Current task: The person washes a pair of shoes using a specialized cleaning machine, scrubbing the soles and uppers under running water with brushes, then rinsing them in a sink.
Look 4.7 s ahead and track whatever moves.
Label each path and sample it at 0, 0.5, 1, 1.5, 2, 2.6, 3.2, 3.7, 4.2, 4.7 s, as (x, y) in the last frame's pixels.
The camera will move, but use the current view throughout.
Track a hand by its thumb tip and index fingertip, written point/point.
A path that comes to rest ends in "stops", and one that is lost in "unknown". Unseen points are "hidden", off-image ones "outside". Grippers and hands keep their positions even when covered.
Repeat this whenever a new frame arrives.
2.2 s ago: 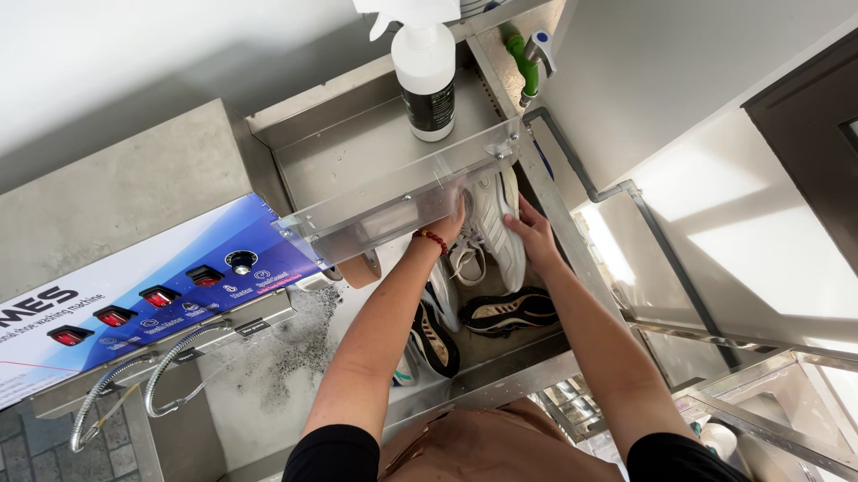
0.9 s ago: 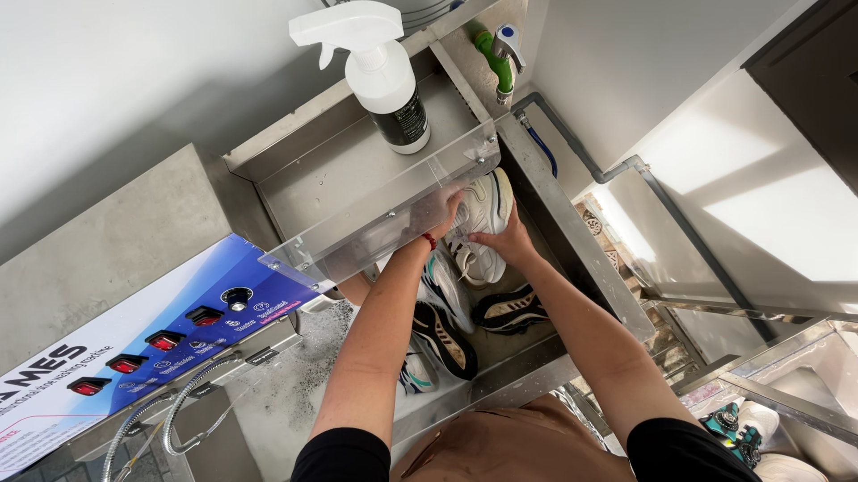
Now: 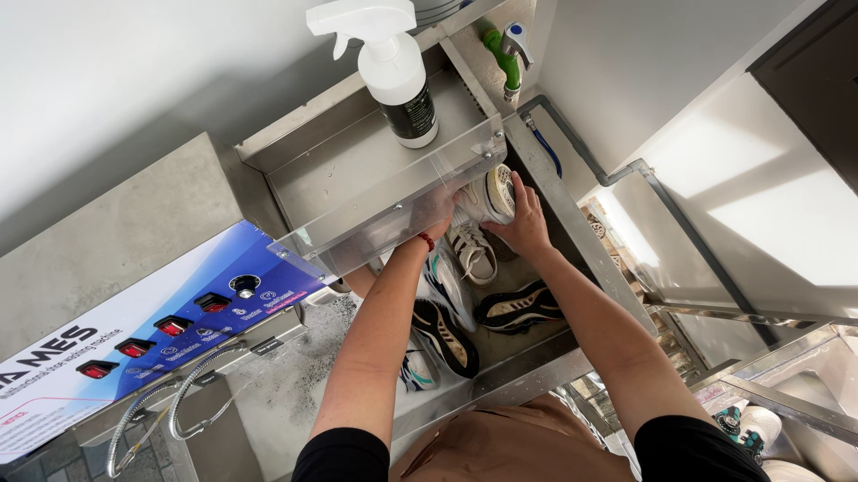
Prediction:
white sneaker with lavender laces: (488, 197) (483, 199) (492, 204) (488, 231) (494, 220) (484, 191) (476, 196) (471, 194) (471, 202) (494, 191)
left hand: (458, 196)/(466, 179) (453, 195)/(464, 177) (462, 192)/(465, 180) (471, 184)/(474, 173) (468, 179)/(459, 168) (468, 210)/(463, 185) (427, 242)/(411, 225) (431, 319)/(413, 291) (365, 419)/(351, 408) (356, 423)/(342, 415)
right hand: (485, 229)/(516, 171) (486, 224)/(510, 176) (486, 231)/(518, 170) (483, 238)/(486, 205) (487, 236)/(502, 187) (485, 213)/(474, 175) (436, 235)/(423, 205) (483, 212)/(473, 175) (467, 221)/(487, 201) (488, 201)/(498, 171)

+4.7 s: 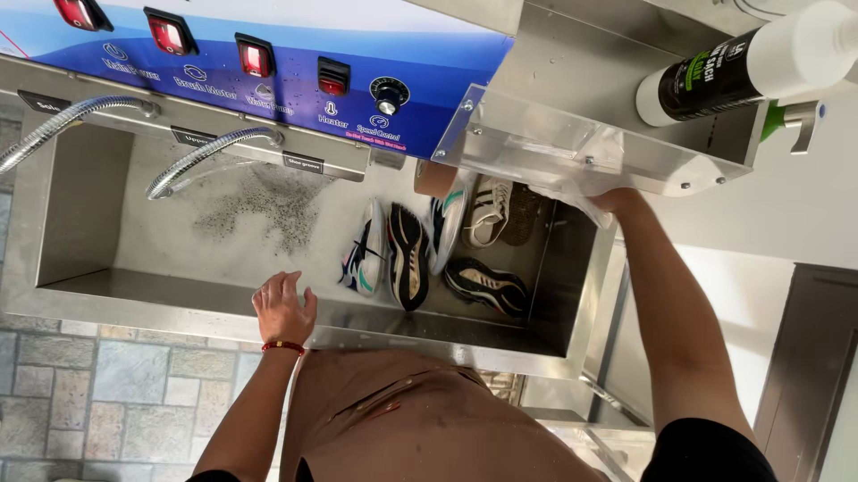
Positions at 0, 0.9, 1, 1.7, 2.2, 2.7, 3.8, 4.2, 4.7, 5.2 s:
white sneaker with lavender laces: (570, 191) (567, 185) (551, 184) (589, 196) (598, 203) (621, 219) (493, 334) (326, 412) outside (292, 349)
left hand: (308, 292)/(297, 276) (463, 257)/(474, 233) (542, 222)/(571, 197) (569, 197)/(569, 158) (570, 218)/(574, 179) (579, 227)/(595, 187) (373, 315)/(374, 284) (254, 317)/(265, 292) (238, 311)/(257, 293) (147, 364)/(269, 344)
right hand: (564, 196)/(585, 177) (549, 186)/(564, 162) (546, 194)/(558, 169) (583, 212)/(585, 182) (574, 217)/(591, 180) (606, 221)/(619, 200) (542, 337)/(493, 275) (417, 436)/(327, 332) outside (270, 307)/(277, 240)

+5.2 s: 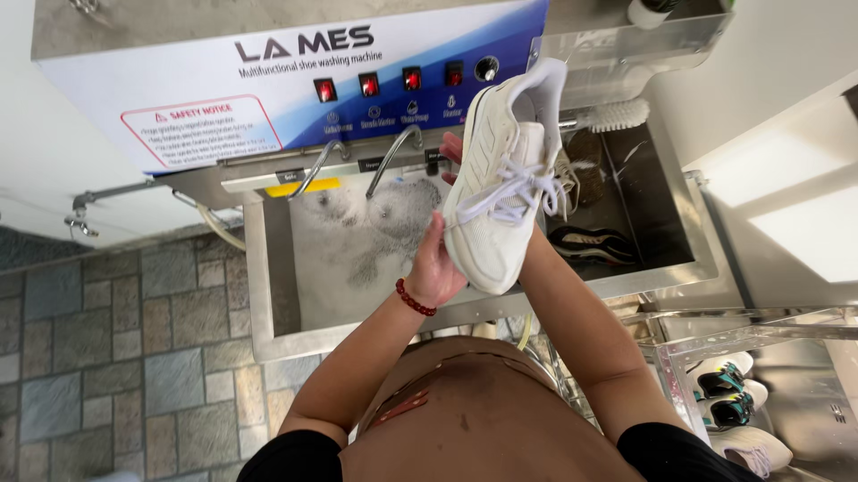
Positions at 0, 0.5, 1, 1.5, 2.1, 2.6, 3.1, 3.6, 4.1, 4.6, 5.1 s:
white sneaker with lavender laces: (504, 181) (474, 228) (374, 232) (370, 217) (378, 217) (378, 221) (380, 238) (337, 246) (305, 249) (300, 249) (348, 244)
left hand: (434, 208)/(487, 193) (424, 235)/(459, 230) (346, 244)/(374, 230) (340, 213)/(369, 205) (359, 221)/(380, 217) (365, 218)/(368, 210) (349, 232)/(381, 235) (299, 229)/(340, 241) (262, 224)/(311, 234) (255, 226)/(300, 240) (326, 241)/(349, 243)
right hand: (485, 154)/(469, 132) (543, 200)/(528, 202) (375, 190)/(373, 187) (360, 193)/(356, 192) (372, 235)/(392, 217) (374, 213)/(380, 221) (414, 216)/(419, 208) (382, 211)/(393, 220) (372, 220)/(365, 217) (376, 212)/(366, 217) (390, 227)/(390, 225)

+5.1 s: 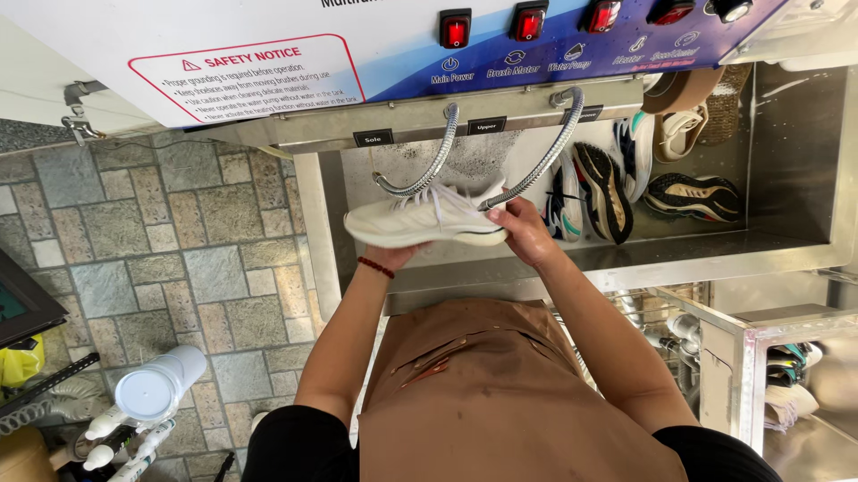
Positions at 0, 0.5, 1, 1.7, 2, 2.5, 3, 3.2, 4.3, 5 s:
white sneaker with lavender laces: (429, 218) (503, 210) (466, 212) (418, 215) (439, 209) (471, 198) (421, 215) (453, 215) (511, 223) (507, 237)
left hand: (400, 209)/(424, 206) (430, 190)/(436, 184) (386, 194)/(388, 189) (327, 199)/(333, 197) (355, 195)/(360, 195) (416, 185)/(397, 174) (361, 206)/(359, 203) (385, 203)/(394, 190) (476, 203)/(481, 168) (456, 170)/(470, 175)
right hand: (491, 212)/(483, 199) (562, 222)/(558, 203) (532, 213)/(518, 217) (488, 210)/(483, 218) (507, 203)/(493, 204) (521, 200)/(511, 194) (473, 212)/(474, 188) (507, 215)/(508, 192) (561, 251)/(552, 222) (557, 241)/(526, 237)

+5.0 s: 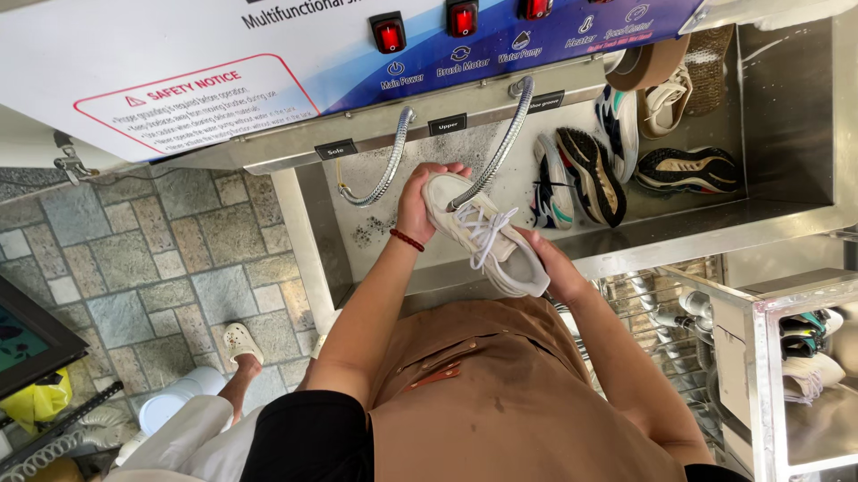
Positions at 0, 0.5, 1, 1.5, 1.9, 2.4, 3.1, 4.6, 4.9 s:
white sneaker with lavender laces: (484, 233) (448, 193) (444, 181) (449, 218) (446, 226) (453, 236) (457, 187) (495, 225) (473, 229)
left hand: (425, 171)/(440, 174) (408, 125)/(423, 124) (394, 129)/(410, 126) (402, 154)/(437, 141) (403, 171)/(431, 151) (409, 174)/(432, 156) (410, 125)/(423, 123) (438, 181)/(468, 181) (414, 195)/(451, 175)
right hand: (534, 231)/(505, 230) (470, 181)/(433, 186) (462, 158)/(430, 164) (475, 219)/(445, 227) (477, 264)/(472, 225) (485, 248)/(468, 242) (459, 187)/(444, 176) (525, 214)/(517, 205) (507, 239)/(499, 228)

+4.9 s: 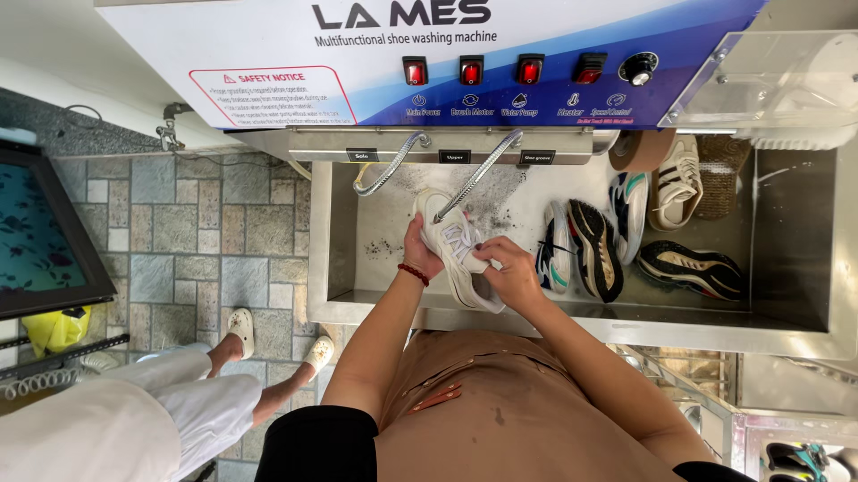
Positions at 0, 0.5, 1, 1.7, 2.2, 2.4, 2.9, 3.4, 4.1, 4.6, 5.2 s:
white sneaker with lavender laces: (457, 250) (448, 256) (441, 240) (504, 258) (592, 254) (629, 272) (843, 334) (638, 268) (611, 262) outside outside
left hand: (417, 211)/(453, 205) (414, 227)/(450, 209) (443, 254)/(431, 197) (507, 287)/(515, 234) (589, 277)/(615, 227) (616, 303)/(652, 249) (780, 330)/outside (616, 289)/(673, 243) (592, 241)/(630, 188) (833, 467)/outside outside
right hand: (482, 263)/(477, 252) (496, 275)/(495, 262) (543, 193)/(553, 187) (526, 279)/(531, 265) (572, 314)/(580, 298) (593, 355)/(584, 326) outside/(729, 468) outside/(686, 436) (646, 436)/(622, 396) outside outside

